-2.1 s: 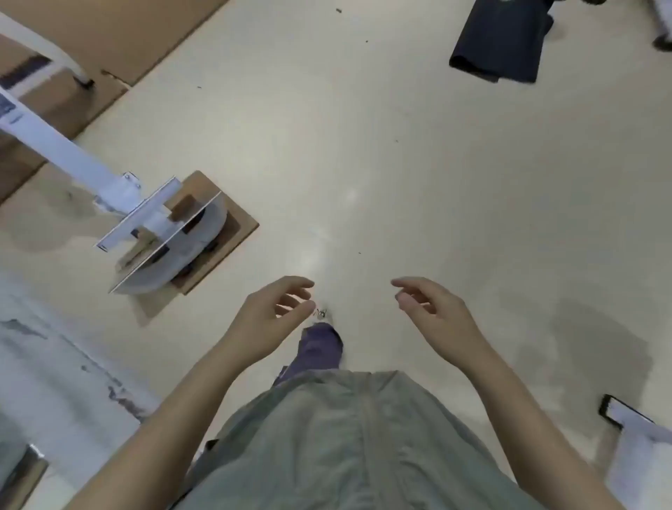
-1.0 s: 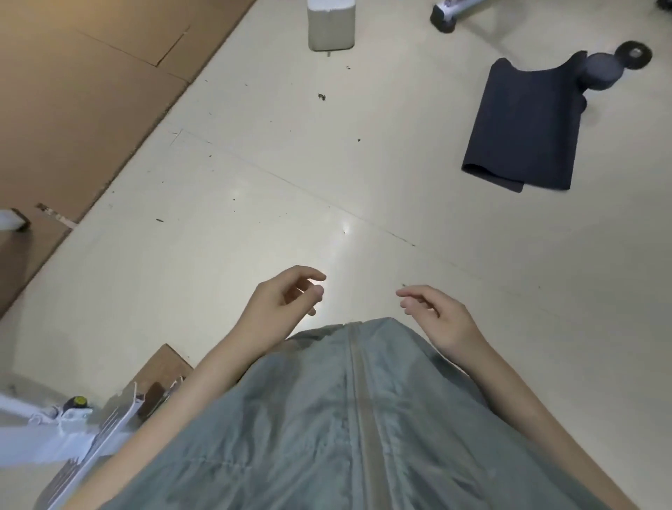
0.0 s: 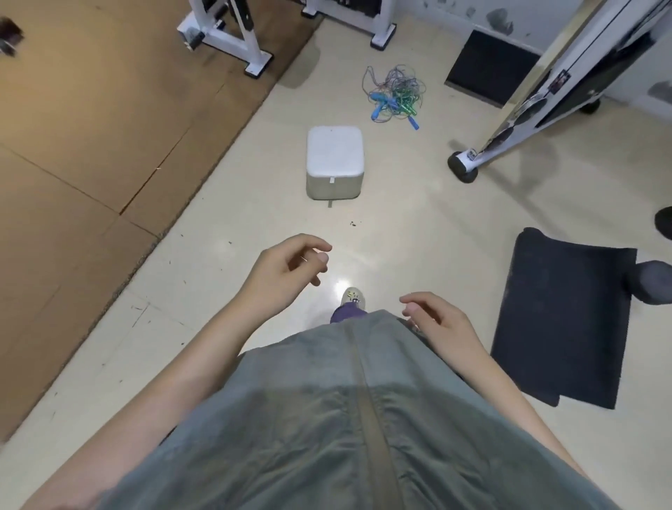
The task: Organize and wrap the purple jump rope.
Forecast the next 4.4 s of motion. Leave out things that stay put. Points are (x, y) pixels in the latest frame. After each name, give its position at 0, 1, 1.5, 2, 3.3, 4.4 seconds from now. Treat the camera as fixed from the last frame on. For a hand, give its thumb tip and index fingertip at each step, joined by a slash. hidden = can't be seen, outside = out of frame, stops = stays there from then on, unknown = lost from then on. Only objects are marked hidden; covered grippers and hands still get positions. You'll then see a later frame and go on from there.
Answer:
purple jump rope with blue handles: (380, 89) (380, 89) (380, 89) (380, 89) (380, 89) (405, 45)
left hand: (320, 258)/(329, 255) outside outside outside (410, 4)/(409, 5) (412, 27)/(411, 26)
right hand: (409, 306)/(399, 303) outside outside outside (417, 10)/(418, 18) (416, 19)/(414, 23)

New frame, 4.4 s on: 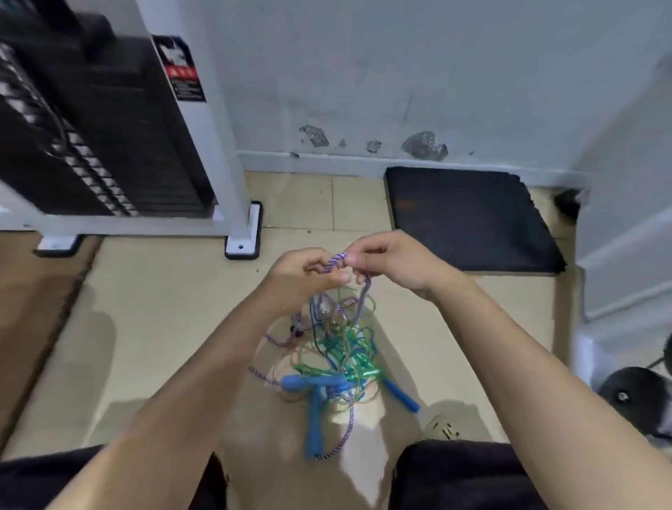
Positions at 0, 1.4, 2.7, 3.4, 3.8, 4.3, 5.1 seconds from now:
purple jump rope with blue handles: (336, 310) (300, 349) (333, 339) (323, 362) (327, 373) (349, 392) (348, 410)
tangled bunch of green and blue jump ropes: (346, 360) (346, 360) (346, 360) (346, 360) (290, 387) (282, 374) (307, 374)
left hand: (346, 283)/(339, 279) (325, 284)/(324, 301) (327, 284)/(319, 306) (315, 321)/(307, 357) (327, 279)/(331, 317) (319, 278)/(325, 312) (334, 318)/(327, 339)
right hand: (347, 262)/(345, 267) (320, 296)/(324, 326) (414, 212)/(399, 236) (398, 217)/(407, 244) (326, 285)/(357, 320) (360, 238)/(356, 301) (331, 300)/(348, 313)

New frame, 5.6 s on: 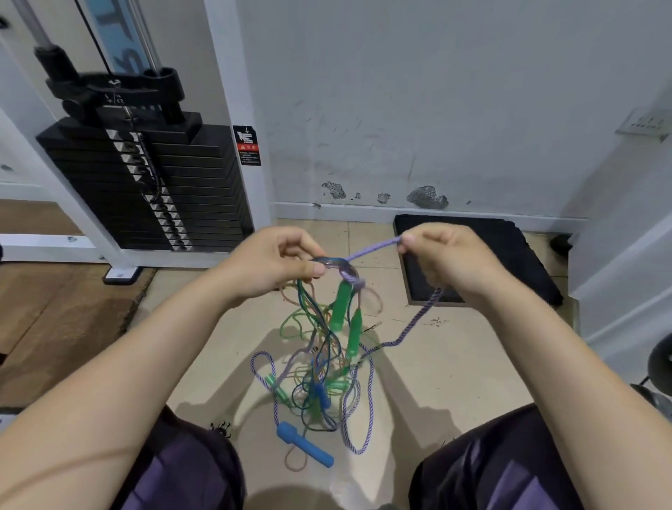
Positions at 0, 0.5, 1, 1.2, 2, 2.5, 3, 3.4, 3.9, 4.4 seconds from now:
purple jump rope with blue handles: (373, 347) (373, 372) (369, 373) (369, 376) (368, 379) (370, 380) (365, 356) (364, 367) stops
tangled bunch of green and blue jump ropes: (323, 347) (295, 347) (303, 348) (301, 356) (297, 362) (300, 361) (296, 402) stops
left hand: (321, 274)/(320, 263) (312, 272)/(311, 271) (317, 289)/(303, 293) (317, 301)/(296, 310) (329, 290)/(315, 300) (314, 315)/(294, 314) (334, 311)/(330, 321) (350, 297)/(345, 310) (349, 277)/(349, 289) (338, 260)/(328, 280)
right hand: (405, 236)/(402, 252) (399, 253)/(395, 265) (412, 235)/(401, 247) (391, 251)/(385, 267) (372, 286)/(376, 300) (368, 284)/(366, 300) (395, 223)/(369, 228) (353, 293)/(360, 305) (350, 269)/(360, 292) (378, 233)/(373, 271)

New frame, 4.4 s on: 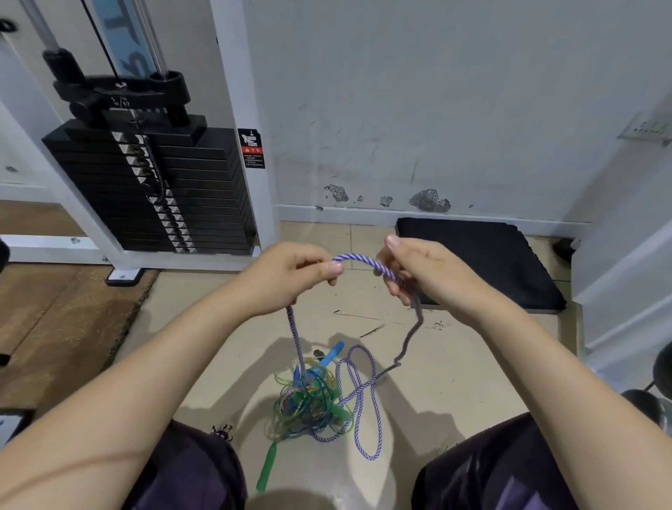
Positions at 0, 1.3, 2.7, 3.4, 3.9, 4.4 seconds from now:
tangled bunch of green and blue jump ropes: (308, 405) (300, 396) (319, 365) (321, 373) (266, 400) (266, 400)
left hand: (343, 263)/(333, 283) (345, 293)/(329, 310) (338, 306)/(334, 286) (334, 311)/(325, 306) (349, 317)/(352, 293) (370, 307)/(362, 287)
right hand: (384, 236)/(378, 274) (377, 249)/(375, 283) (376, 250)/(370, 264) (409, 227)/(400, 238) (374, 247)/(365, 257) (390, 235)/(380, 243)

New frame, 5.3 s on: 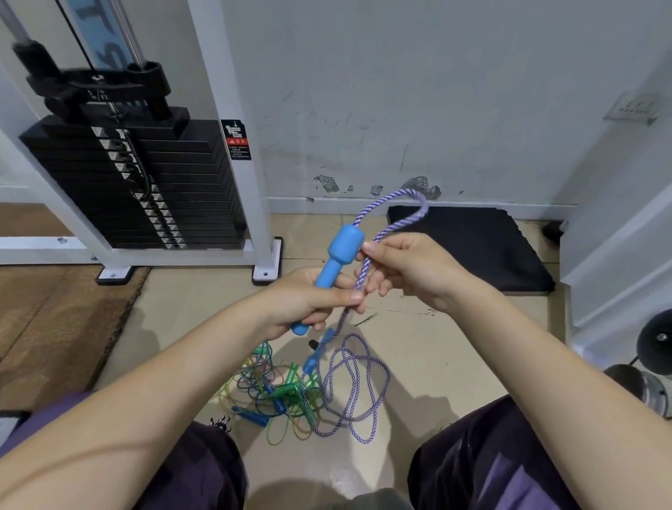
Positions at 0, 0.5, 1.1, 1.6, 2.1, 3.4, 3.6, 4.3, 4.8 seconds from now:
purple jump rope with blue handles: (350, 321) (331, 318) (323, 319) (323, 331) (319, 346) (335, 350) (336, 339) (329, 351) (326, 345)
left hand: (362, 298)/(362, 298) (314, 246)/(313, 265) (298, 237)/(299, 258) (300, 249)/(301, 269) (309, 273)/(300, 281) (333, 283)/(326, 289) (304, 253)/(302, 265) (323, 273)/(315, 283) (315, 261)/(305, 267)
right hand: (361, 247)/(359, 261) (374, 240)/(397, 263) (375, 229)/(384, 250) (368, 234)/(379, 262) (358, 248)/(364, 274) (334, 265)/(353, 291) (378, 228)/(390, 258) (354, 239)/(359, 283) (380, 229)/(389, 267)

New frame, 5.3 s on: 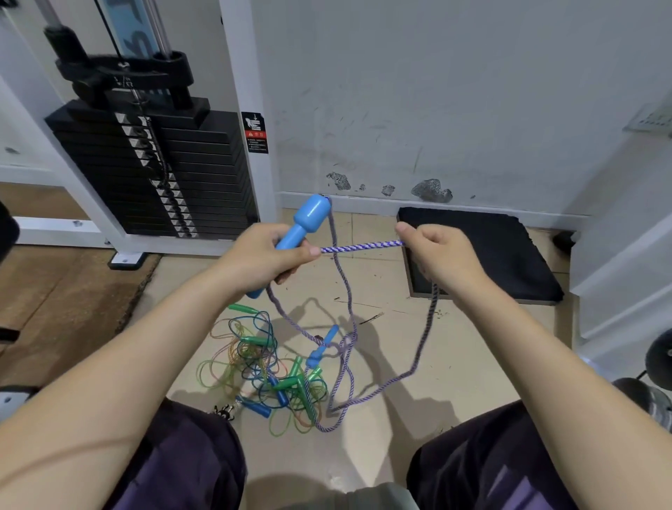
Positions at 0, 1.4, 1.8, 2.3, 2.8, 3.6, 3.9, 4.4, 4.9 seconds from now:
purple jump rope with blue handles: (346, 331) (346, 335) (332, 347) (330, 343) (325, 348) (343, 344) (356, 345) (366, 351) (352, 351)
left hand: (320, 249)/(304, 259) (331, 251)/(326, 258) (343, 265)/(335, 272) (337, 256)/(327, 262) (337, 262)/(327, 268) (356, 253)/(355, 255) (374, 262)/(366, 268) (365, 277)/(357, 282) (354, 266)/(348, 273)
right hand: (397, 222)/(425, 255) (367, 252)/(377, 244) (339, 279)/(348, 266) (344, 272)/(352, 258) (350, 269)/(358, 251) (382, 235)/(396, 236) (390, 264)/(400, 245) (427, 250)/(429, 252) (378, 250)/(384, 254)

